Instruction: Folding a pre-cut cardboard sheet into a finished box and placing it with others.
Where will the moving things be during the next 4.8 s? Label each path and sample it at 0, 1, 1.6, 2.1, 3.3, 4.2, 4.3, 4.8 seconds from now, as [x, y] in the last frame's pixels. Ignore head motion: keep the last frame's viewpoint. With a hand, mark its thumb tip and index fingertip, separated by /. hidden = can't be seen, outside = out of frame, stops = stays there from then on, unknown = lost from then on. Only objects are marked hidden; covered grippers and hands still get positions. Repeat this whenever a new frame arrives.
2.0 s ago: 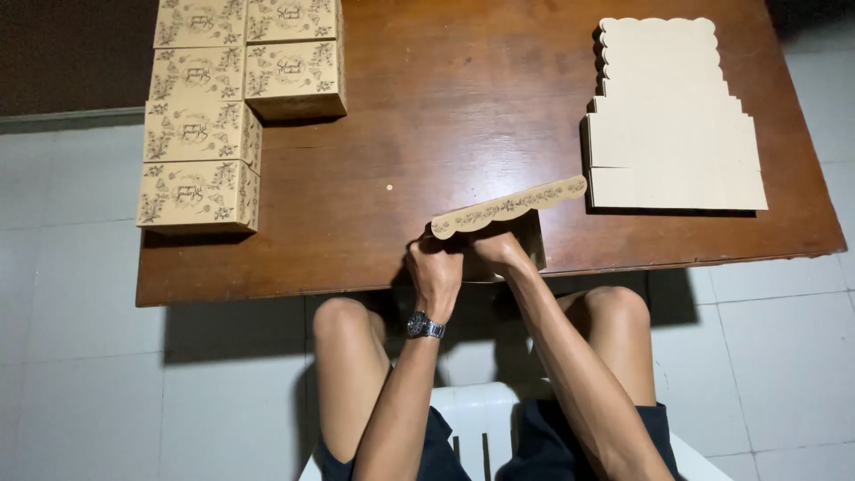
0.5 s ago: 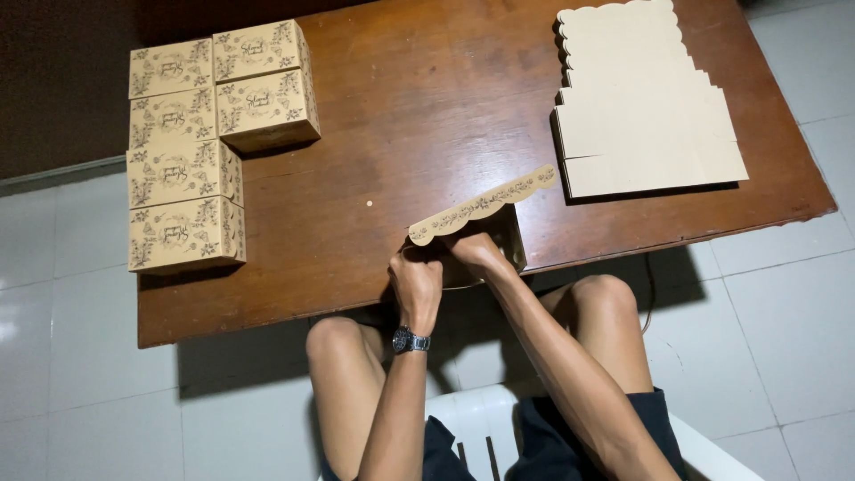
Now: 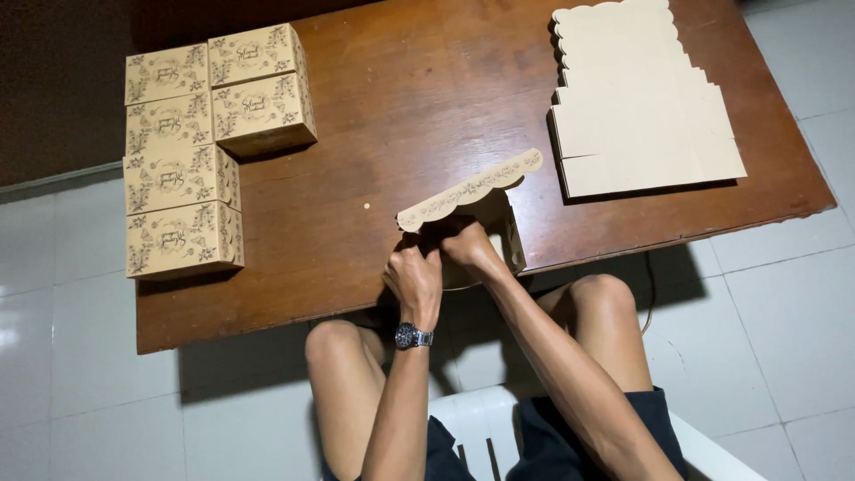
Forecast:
brown cardboard box with scalloped floral lid: [468, 224] [476, 233] [460, 219] [458, 235] [452, 237] [457, 234] [456, 233] [445, 234]
left hand: [430, 253]/[421, 263] [464, 256]/[460, 263] [501, 218]/[484, 226] [468, 242]/[464, 261] [413, 288]/[412, 295] [462, 258]/[460, 255] [464, 254]/[461, 251] [453, 250]/[450, 244]
right hand: [443, 252]/[447, 246] [520, 223]/[519, 220] [524, 207]/[520, 216] [515, 208]/[513, 217] [510, 203]/[512, 217] [525, 209]/[524, 217] stops

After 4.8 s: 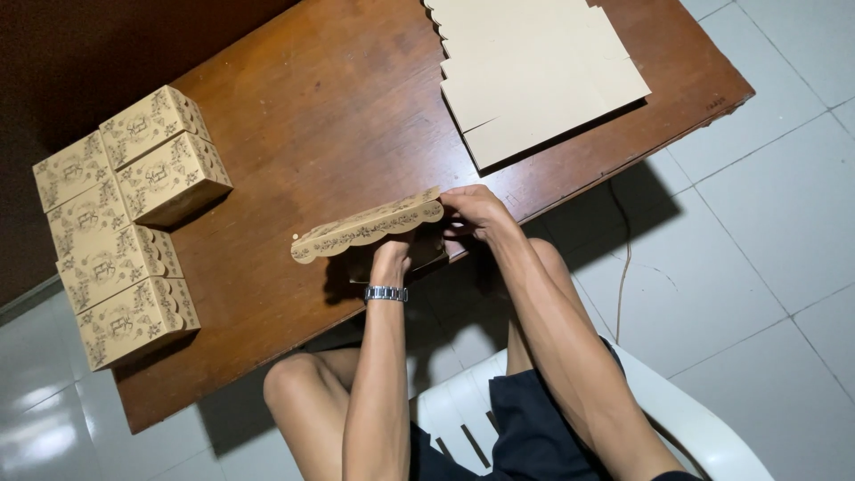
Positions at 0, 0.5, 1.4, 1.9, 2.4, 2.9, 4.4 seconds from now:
brown cardboard box with scalloped floral lid: [383, 240] [383, 239] [386, 236] [389, 238] [382, 244] [361, 240] [358, 238]
left hand: [409, 248]/[405, 243] [401, 270]/[401, 267] [414, 267]/[410, 251] [372, 287]/[376, 281] [307, 264]/[294, 245] [303, 260]/[291, 251] [304, 270]/[302, 262]
right hand: [435, 203]/[434, 205] [434, 202]/[434, 201] [423, 202]/[428, 203] [427, 202]/[432, 205] [427, 212]/[432, 205] [313, 270]/[328, 268] [320, 267]/[328, 256]

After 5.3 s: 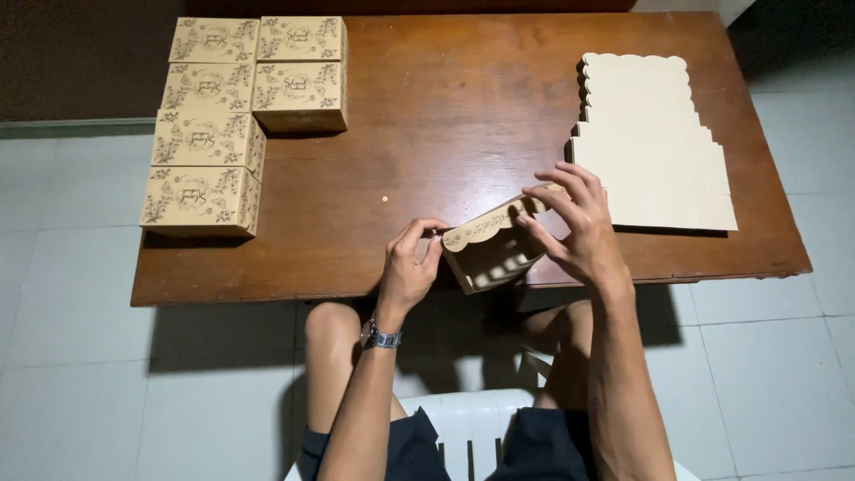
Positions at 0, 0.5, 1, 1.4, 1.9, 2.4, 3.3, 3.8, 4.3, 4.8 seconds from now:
brown cardboard box with scalloped floral lid: [494, 240] [488, 239] [494, 229] [501, 221] [500, 216] stops
left hand: [436, 237]/[447, 228] [436, 235]/[446, 227] [430, 227]/[437, 218] [440, 228]/[446, 220] [443, 232]/[449, 225] [449, 234]/[455, 227] [452, 233]/[452, 228] [460, 231]/[458, 227] stops
right hand: [523, 216]/[526, 192] [513, 221]/[516, 201] [454, 241]/[483, 236] [461, 234]/[473, 217] [470, 230]/[470, 219] [476, 230]/[473, 226] [470, 233]/[472, 226] [468, 239]/[466, 228] stops

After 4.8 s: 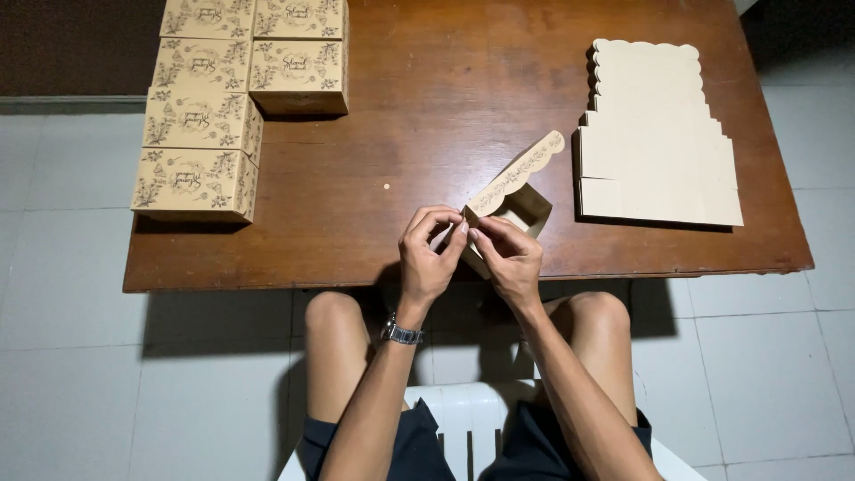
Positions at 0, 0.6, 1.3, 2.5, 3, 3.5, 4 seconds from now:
brown cardboard box with scalloped floral lid: [510, 206] [512, 205] [513, 204] [518, 202] [517, 202] [527, 209] [524, 209]
left hand: [466, 225]/[462, 220] [467, 224]/[461, 219] [471, 228]/[469, 219] [471, 234]/[474, 226] stops

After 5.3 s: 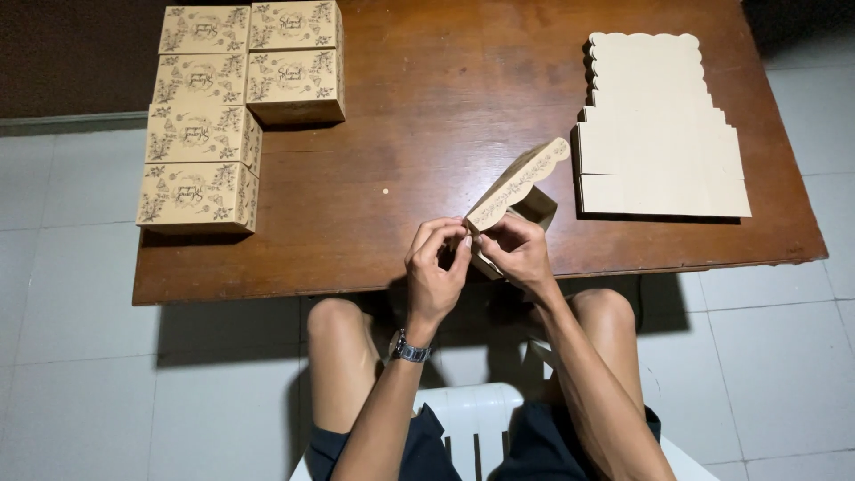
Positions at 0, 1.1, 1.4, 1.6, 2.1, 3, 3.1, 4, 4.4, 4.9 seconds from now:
right hand: [473, 234]/[476, 231] [478, 235]/[476, 218] [476, 236]/[478, 224] [476, 236]/[476, 222] [476, 235]/[479, 221] [477, 236]/[478, 223] [479, 234]/[480, 220] [471, 231]/[477, 212] [469, 231]/[473, 214] [467, 228]/[471, 223]

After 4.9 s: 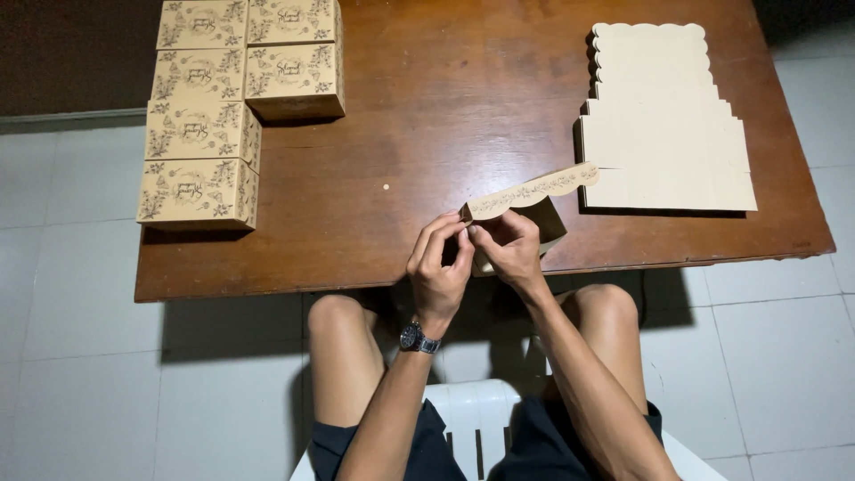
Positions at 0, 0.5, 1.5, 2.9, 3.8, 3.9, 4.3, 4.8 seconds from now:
brown cardboard box with scalloped floral lid: [524, 212] [519, 207] [514, 209] [514, 204] [512, 199] [513, 201] [511, 202] [513, 209]
left hand: [461, 229]/[463, 225] [459, 225]/[452, 214] [452, 235]/[454, 200] [456, 229]/[463, 213] [455, 221]/[454, 215] [457, 227]/[455, 220] [447, 225]/[449, 218] [452, 232]/[453, 224]

